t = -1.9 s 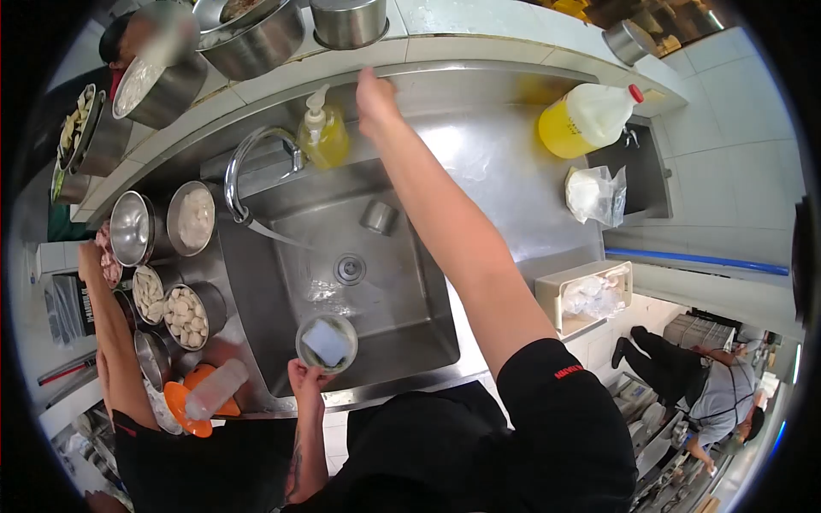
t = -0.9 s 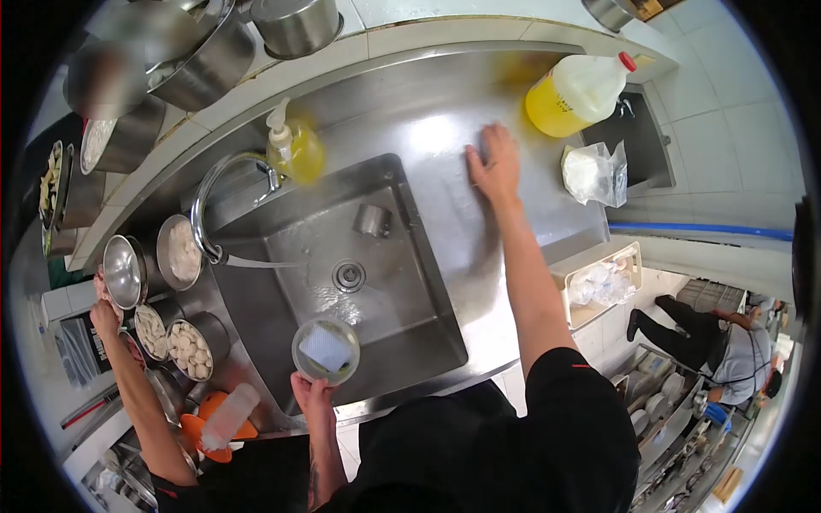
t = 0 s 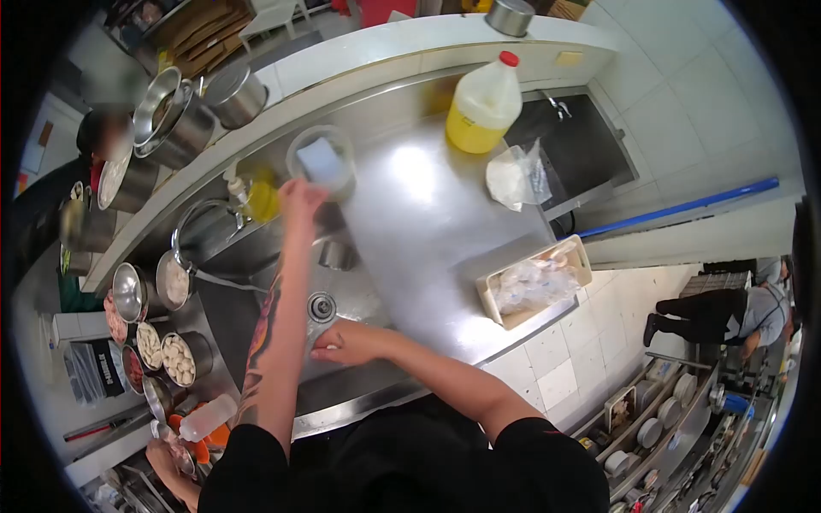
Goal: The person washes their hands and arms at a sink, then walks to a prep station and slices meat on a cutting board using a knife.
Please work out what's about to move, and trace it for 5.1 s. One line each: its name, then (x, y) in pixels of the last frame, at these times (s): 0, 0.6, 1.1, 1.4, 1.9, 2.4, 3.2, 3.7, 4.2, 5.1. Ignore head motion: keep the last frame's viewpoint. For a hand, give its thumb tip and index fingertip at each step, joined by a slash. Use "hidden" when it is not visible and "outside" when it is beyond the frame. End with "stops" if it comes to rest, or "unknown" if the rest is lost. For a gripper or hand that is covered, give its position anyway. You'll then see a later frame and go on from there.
beige rectangular tray with plastic bags: (535, 281) (525, 286) (425, 210) (411, 151) (397, 129) stops
left hand: (300, 176)/(298, 178) (475, 285)/(470, 269) (376, 237)/(377, 227) (355, 295)/(347, 271) (241, 268)/(248, 258) (217, 284)/(224, 270) (252, 262)/(259, 254) (237, 315)/(243, 299) (232, 303)/(242, 295) (259, 298)/(271, 303)
right hand: (320, 347)/(327, 348) (422, 356)/(415, 345) (430, 225)/(437, 230) (412, 160)/(416, 162) (338, 197)/(338, 198) (195, 258)/(215, 272) (237, 261)/(237, 262) (241, 282)/(246, 281) (222, 260)/(228, 273) (238, 302)/(244, 295)

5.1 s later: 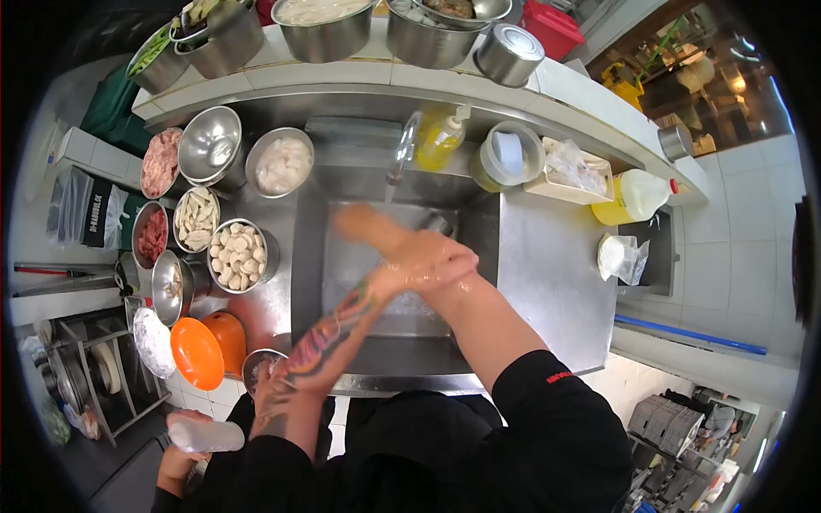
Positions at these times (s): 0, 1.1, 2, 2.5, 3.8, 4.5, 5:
left hand: (466, 254)/(460, 262) (404, 177)/(414, 176) (461, 206)/(466, 195) (367, 214)/(377, 207) (385, 202)/(395, 200) (371, 194)/(379, 197) (364, 198)/(381, 190)
right hand: (341, 227)/(349, 223) (459, 171)/(451, 177) (471, 188)/(459, 184) (399, 214)/(395, 209) (402, 206)/(396, 202) (384, 201)/(372, 205) (394, 184)/(378, 187)

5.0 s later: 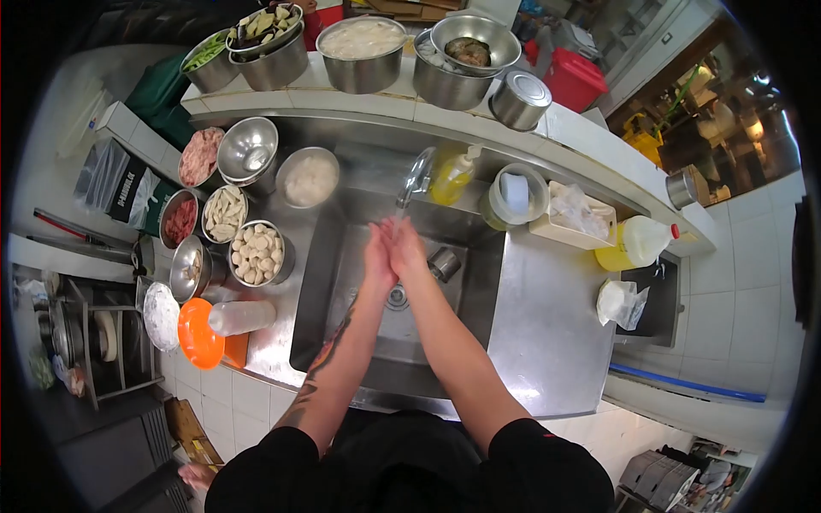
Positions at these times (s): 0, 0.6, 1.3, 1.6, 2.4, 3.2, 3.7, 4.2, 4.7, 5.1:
left hand: (378, 220)/(394, 215) (408, 222)/(411, 213) (387, 196)/(394, 192) (432, 208)/(426, 190) (574, 417)/(580, 413) (549, 444)/(549, 439) (559, 460)/(556, 463) outside outside outside
right hand: (407, 212)/(393, 212) (407, 214)/(399, 209) (415, 206)/(404, 197) (449, 312)/(440, 309) outside (372, 510)/(371, 509) outside outside outside outside

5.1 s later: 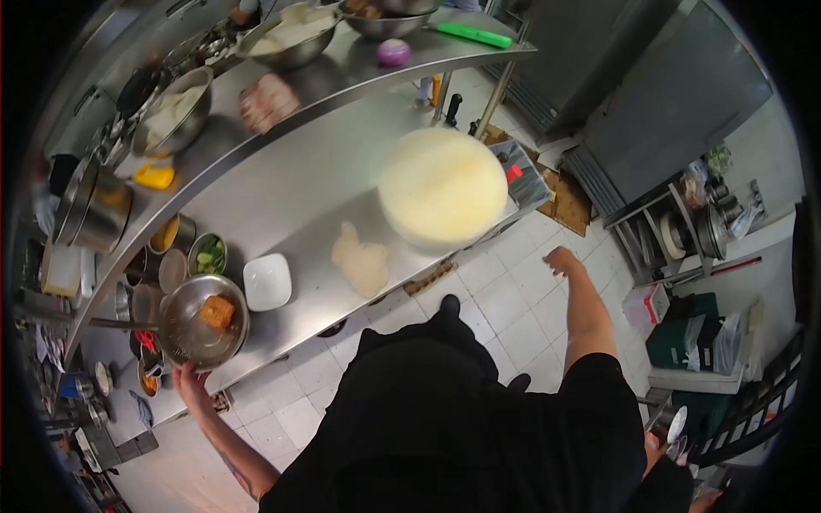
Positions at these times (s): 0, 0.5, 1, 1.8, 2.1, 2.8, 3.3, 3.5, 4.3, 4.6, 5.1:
large steel mixing bowl: (204, 322) (344, 194) (434, 148) (255, 380) (212, 330) (216, 318) stops
browned block of pork: (217, 312) (351, 198) (419, 172) (419, 168) (419, 168) (426, 175) (433, 190) stops
chef's knife with dark handle: hidden hidden (498, 160) (518, 117) (553, 89) (501, 166) (487, 168) (484, 169) (476, 161) (474, 164) (573, 149)
beige wiping cloth: (359, 260) (359, 260) (359, 260) (359, 260) (359, 260) (359, 260) (359, 260) (365, 251) (361, 244) (354, 241) (583, 122)
left hand: (188, 358)/(185, 353) (296, 230)/(293, 219) (408, 144)/(404, 138) (283, 410)/(276, 408) (229, 368)/(231, 363) (416, 160)/(398, 150) (391, 185)/(380, 181) (359, 248)/(354, 245) (392, 212)/(380, 203) (361, 246)/(348, 237) (567, 145)/(566, 132)
right hand: (539, 253)/(545, 257) (507, 161)/(513, 166) (498, 146)/(502, 150) (515, 84)/(510, 80) (585, 119)/(576, 111) (527, 190)/(522, 186) (513, 176)/(505, 170) (512, 180)/(505, 172) (504, 173)/(495, 170) (505, 173)/(495, 171) (584, 152)/(569, 150)

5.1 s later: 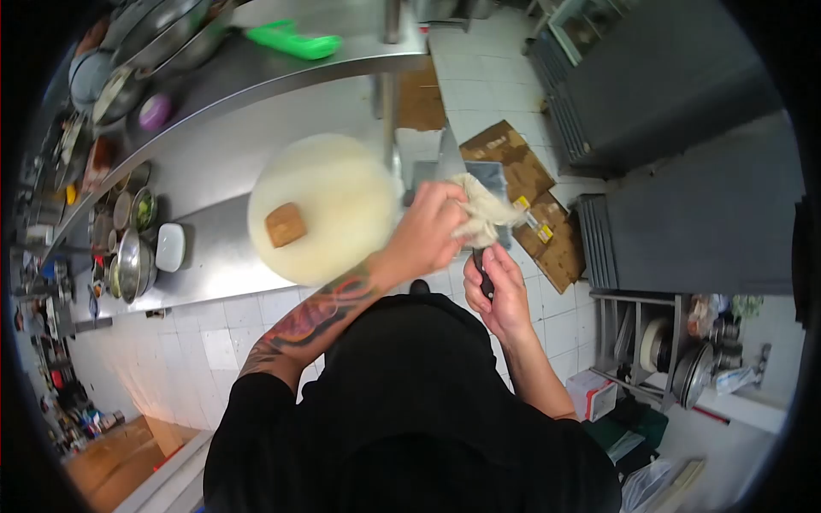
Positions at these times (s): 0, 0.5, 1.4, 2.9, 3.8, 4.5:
chef's knife with dark handle: (475, 237) (545, 241) (544, 254) (334, 220) (294, 236) (290, 233)
beige wiping cloth: (484, 210) (550, 218) (558, 200) (212, 264) (206, 259) (206, 259)
left hand: (462, 229)/(462, 210) (536, 201)/(534, 189) (543, 183)/(538, 171) (232, 246)/(222, 231) (285, 236)/(282, 222) (286, 237)/(282, 222)
right hand: (488, 250)/(472, 235) (559, 264)/(546, 251) (550, 287)/(562, 281) (361, 252)/(362, 234) (324, 268)/(323, 242) (303, 242)/(314, 235)

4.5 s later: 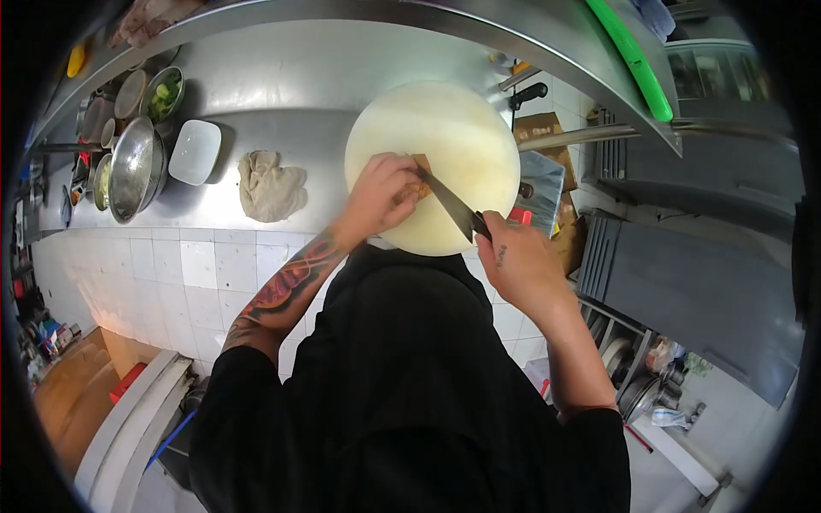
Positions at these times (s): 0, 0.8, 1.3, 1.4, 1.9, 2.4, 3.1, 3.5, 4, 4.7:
browned block of pork: (414, 178) (408, 183) (409, 180) (409, 180) (406, 180) (407, 179) (399, 185) stops
chef's knife with dark handle: (455, 208) (467, 186) (449, 217) (449, 220) (445, 216) (440, 214) (437, 209) (433, 222) (409, 192) (406, 184)
left hand: (411, 194)/(417, 177) (284, 187)/(279, 172) (404, 198)/(409, 186) (403, 198)/(407, 187) (402, 198)/(406, 186) (403, 197)/(406, 185) (346, 201)/(346, 184) (395, 202)/(397, 190) (395, 202)/(398, 192) (401, 206)/(400, 193)
right hand: (478, 229)/(488, 224) (498, 224)/(501, 209) (482, 261)/(488, 241) (482, 262)/(489, 242) (482, 258)/(492, 249) (461, 237)/(473, 233) (474, 251)/(479, 231) (467, 265)/(477, 247) (442, 226)/(450, 224) (429, 219)/(441, 217)

